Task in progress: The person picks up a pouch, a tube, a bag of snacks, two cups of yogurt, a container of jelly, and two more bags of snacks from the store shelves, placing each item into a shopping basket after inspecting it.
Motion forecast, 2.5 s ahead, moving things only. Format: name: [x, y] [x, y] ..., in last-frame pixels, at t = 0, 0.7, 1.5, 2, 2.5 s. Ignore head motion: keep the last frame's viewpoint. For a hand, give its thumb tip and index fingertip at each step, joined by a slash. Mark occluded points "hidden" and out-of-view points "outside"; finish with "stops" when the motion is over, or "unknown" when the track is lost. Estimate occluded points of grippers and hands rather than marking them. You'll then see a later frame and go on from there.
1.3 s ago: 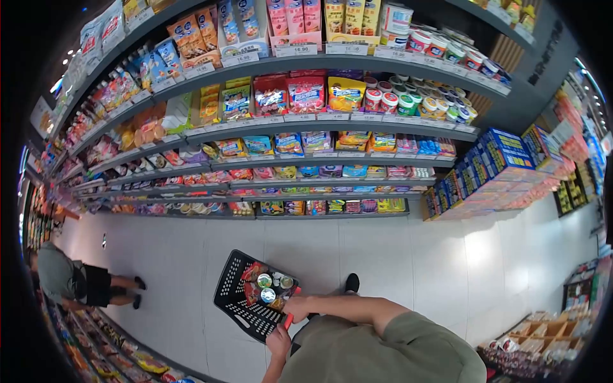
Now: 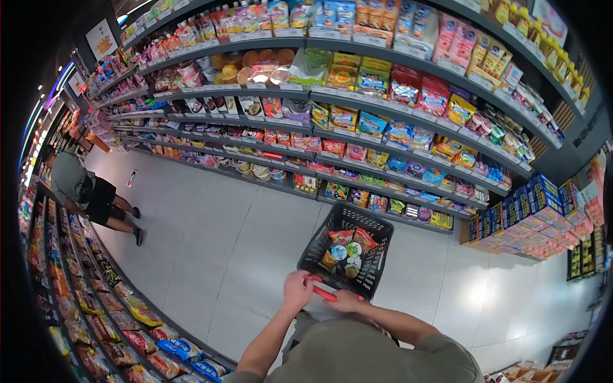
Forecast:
black shopping basket with red handle: [347, 252] [338, 255] [288, 230] [232, 217] [204, 207]
left hand: [310, 282]/[309, 280] [223, 310]/[227, 315] [172, 258]/[175, 262] [151, 243]/[153, 246] [146, 207]/[148, 211]
right hand: [324, 303]/[332, 303] [301, 257]/[310, 263] [265, 220]/[268, 233] [219, 209]/[226, 221] [192, 202]/[199, 213]

